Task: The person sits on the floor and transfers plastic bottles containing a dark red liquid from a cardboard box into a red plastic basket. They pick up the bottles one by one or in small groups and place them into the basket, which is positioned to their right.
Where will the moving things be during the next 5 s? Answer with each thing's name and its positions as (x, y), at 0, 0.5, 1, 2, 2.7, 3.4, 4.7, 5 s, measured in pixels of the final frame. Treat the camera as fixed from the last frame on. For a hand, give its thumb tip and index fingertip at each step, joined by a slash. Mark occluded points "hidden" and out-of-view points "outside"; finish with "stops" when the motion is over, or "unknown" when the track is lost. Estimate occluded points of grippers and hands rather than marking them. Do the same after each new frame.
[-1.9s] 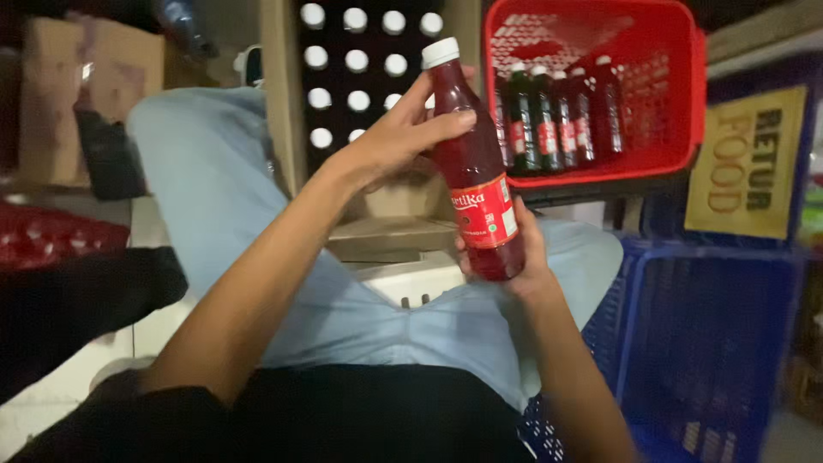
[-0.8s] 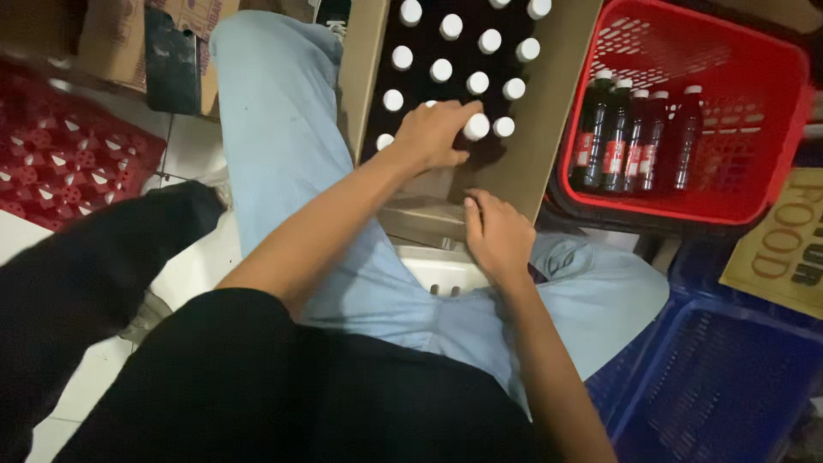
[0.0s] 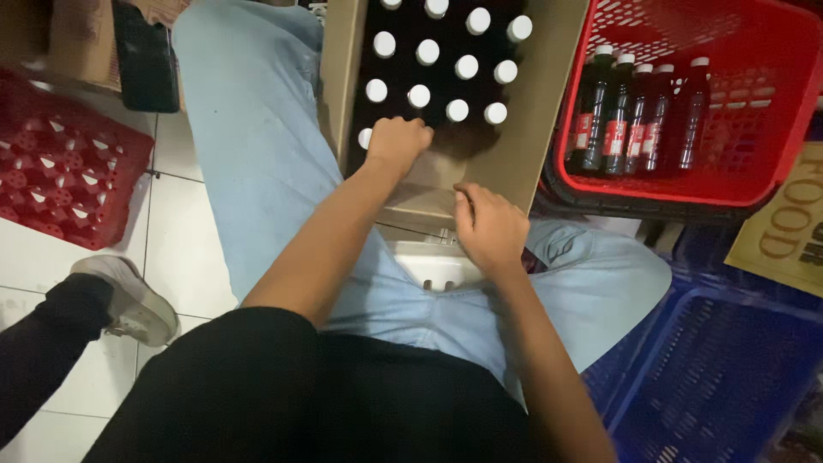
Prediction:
green syrup bottle with white cap: (619, 113) (619, 113) (619, 113) (622, 124) (660, 130) (608, 151) (457, 153) (444, 150)
left hand: (403, 153)/(414, 148) (506, 226)/(489, 202) (473, 197)/(484, 199) (469, 242)/(470, 216) (468, 203)/(473, 201) (530, 159)/(523, 154) (466, 172)/(485, 147) (440, 165)/(463, 147)
right hand: (460, 202)/(460, 198) (542, 186)/(528, 173) (647, 128)/(670, 118) (613, 144)/(646, 162) (685, 170)/(642, 168) (603, 272)/(548, 219) (456, 227)/(520, 150) (452, 227)/(484, 148)

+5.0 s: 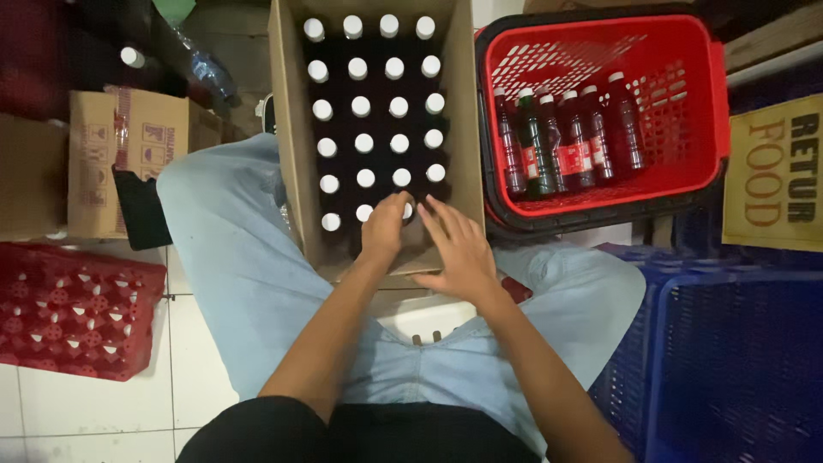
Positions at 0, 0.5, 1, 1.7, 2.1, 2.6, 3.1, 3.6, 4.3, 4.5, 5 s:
green syrup bottle with white cap: (535, 143) (535, 143) (544, 134) (540, 141) (542, 146) (524, 171) (481, 241) (435, 230) (446, 206) (450, 201) (442, 210)
left hand: (398, 231)/(414, 211) (419, 248)/(414, 203) (407, 271)/(401, 279) (432, 267)/(445, 256) (455, 256)/(451, 253) (432, 283)/(438, 267) (484, 260)/(489, 178) (447, 264)/(465, 223) (446, 228)/(457, 198) (451, 220)/(452, 203) (441, 225)/(456, 197)
right hand: (415, 284)/(419, 211) (422, 265)/(416, 242) (532, 164)/(564, 150) (533, 162)/(556, 173) (548, 162)/(552, 168) (554, 241)/(509, 218) (503, 318)/(455, 271) (478, 204)/(510, 183) (470, 210)/(480, 189) stops

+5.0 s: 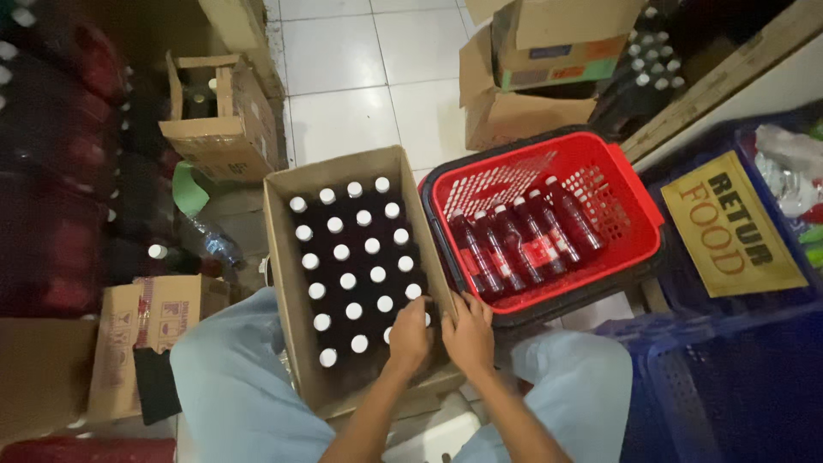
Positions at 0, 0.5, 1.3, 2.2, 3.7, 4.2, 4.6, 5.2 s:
red syrup bottle with white cap: (575, 216) (575, 216) (577, 204) (574, 217) (348, 351) (370, 380) (363, 385) (349, 386)
left hand: (424, 338)/(432, 308) (470, 387)/(461, 335) (438, 383)/(440, 358) (438, 388)/(447, 349) (372, 359)/(357, 327) (372, 402)/(374, 366) (358, 401)/(371, 368) (337, 395)/(346, 381)
right hand: (449, 322)/(451, 299) (478, 281)/(478, 278) (571, 243)/(606, 226) (562, 227)/(581, 228) (418, 332)/(411, 325) (400, 353)/(394, 343) (369, 387)/(371, 377) (339, 418)/(356, 383)

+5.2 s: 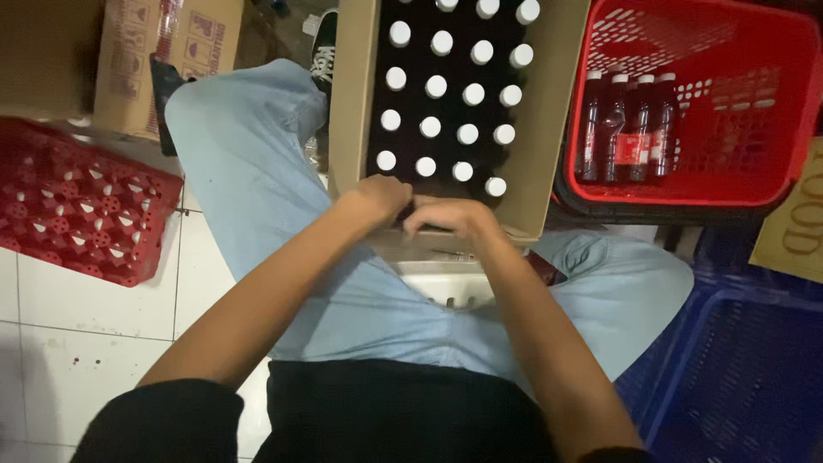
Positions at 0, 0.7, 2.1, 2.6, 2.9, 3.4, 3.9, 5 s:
red syrup bottle with white cap: (400, 210) (384, 198) stops
red syrup bottle with white cap: (664, 126) (664, 126) (664, 126) (661, 128) (666, 112) (707, 126) (589, 173) (439, 184)
left hand: (385, 213)/(397, 204) (380, 94)/(373, 20) (375, 105)/(362, 45) unknown
right hand: (391, 239)/(404, 209) (386, 188)/(403, 183) (649, 158)/(671, 155) (656, 159)/(682, 158) (654, 144)/(702, 147) (745, 136)/(720, 137) (648, 270)/(586, 242) (521, 224)/(519, 197)

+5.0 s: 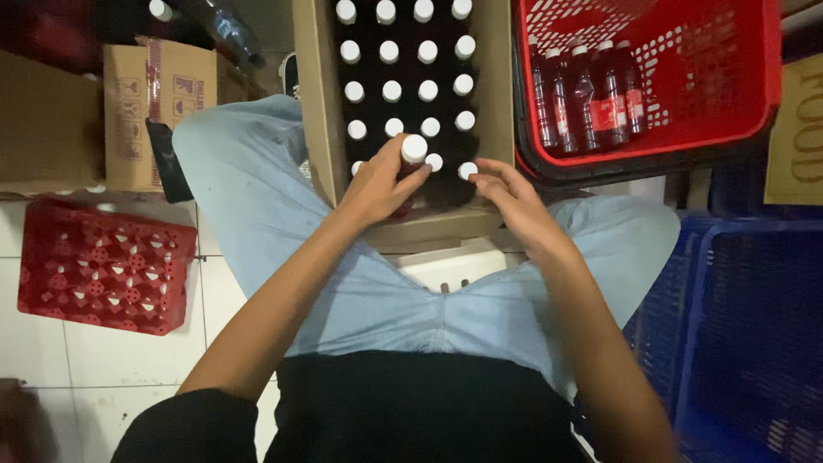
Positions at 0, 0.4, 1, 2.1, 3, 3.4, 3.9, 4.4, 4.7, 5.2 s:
red syrup bottle with white cap: (406, 174) (414, 196) (394, 202) (389, 209) stops
red syrup bottle with white cap: (541, 96) (541, 96) (541, 96) (541, 96) (524, 84) (534, 102) (584, 93) (469, 167) (454, 161) (440, 171)
left hand: (431, 177)/(417, 154) (425, 211)/(426, 183) (353, 133)/(331, 86) (342, 132)/(326, 93) (350, 121)/(334, 95) (344, 123)/(326, 101) (341, 131)/(314, 88) (500, 161)/(464, 111) (467, 167)/(442, 107) (456, 199)/(441, 140)
right hand: (479, 188)/(477, 167) (401, 205)/(407, 178) (388, 219)/(384, 205) (538, 76)/(533, 64) (511, 117)/(539, 95) (526, 125)/(544, 116) (568, 138)/(575, 119) (437, 229)/(491, 170) (480, 208)/(491, 161) (476, 197)/(475, 170)

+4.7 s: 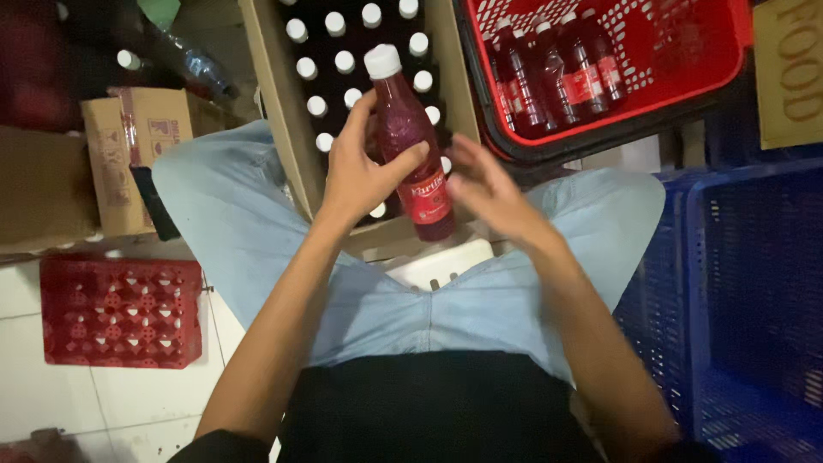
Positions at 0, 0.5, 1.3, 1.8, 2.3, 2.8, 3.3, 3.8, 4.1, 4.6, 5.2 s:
green syrup bottle with white cap: (445, 166) (445, 166) (445, 166) (445, 166) (438, 158) (436, 151) (439, 160) stops
red syrup bottle with white cap: (410, 148) (404, 162) (416, 192) (404, 204) (405, 199) (411, 198) hidden hidden hidden hidden hidden
red syrup bottle with white cap: hidden hidden (516, 68) (516, 68) (516, 68) (516, 68) (516, 68) (516, 68) (517, 58) (517, 58) (526, 54)
left hand: (423, 152)/(390, 97) (426, 186)/(401, 130) (414, 215)/(429, 180) (400, 215)/(411, 194) (416, 205)/(418, 187) (419, 203)/(417, 187) (438, 173)/(444, 163) (447, 191)/(449, 176) (433, 187)/(438, 178) (419, 187)/(424, 189) (419, 203)/(416, 204)
right hand: (449, 191)/(456, 143) (450, 181)/(446, 155) (415, 201)/(417, 179) (414, 199)/(416, 193) (442, 175)/(433, 154) (436, 158)/(426, 145) (488, 79)/(487, 52) (537, 95)/(551, 87) (511, 112)/(543, 82) (514, 108)/(544, 85) (509, 72)/(515, 91)

